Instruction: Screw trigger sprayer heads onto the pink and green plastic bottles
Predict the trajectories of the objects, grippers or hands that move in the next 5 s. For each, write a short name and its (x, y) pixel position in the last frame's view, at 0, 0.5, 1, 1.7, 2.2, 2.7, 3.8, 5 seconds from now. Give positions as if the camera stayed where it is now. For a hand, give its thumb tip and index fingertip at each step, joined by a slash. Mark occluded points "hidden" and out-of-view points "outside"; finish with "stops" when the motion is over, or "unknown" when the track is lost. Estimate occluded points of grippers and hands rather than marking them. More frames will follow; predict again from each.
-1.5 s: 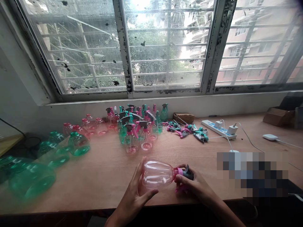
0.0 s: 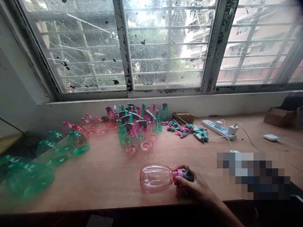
clear pink plastic bottle: (156, 178) (156, 177) (158, 175) (158, 170) stops

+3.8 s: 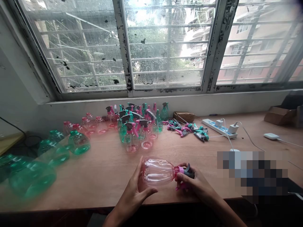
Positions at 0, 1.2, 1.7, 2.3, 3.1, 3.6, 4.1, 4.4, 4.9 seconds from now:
right hand: (176, 173)/(177, 170) (176, 174)/(177, 171) (177, 174)/(176, 171) (175, 175)/(175, 172) (175, 177)/(174, 172) (175, 177)/(175, 172) (175, 176)/(175, 172) (175, 177)/(175, 172) (174, 179)/(174, 172)

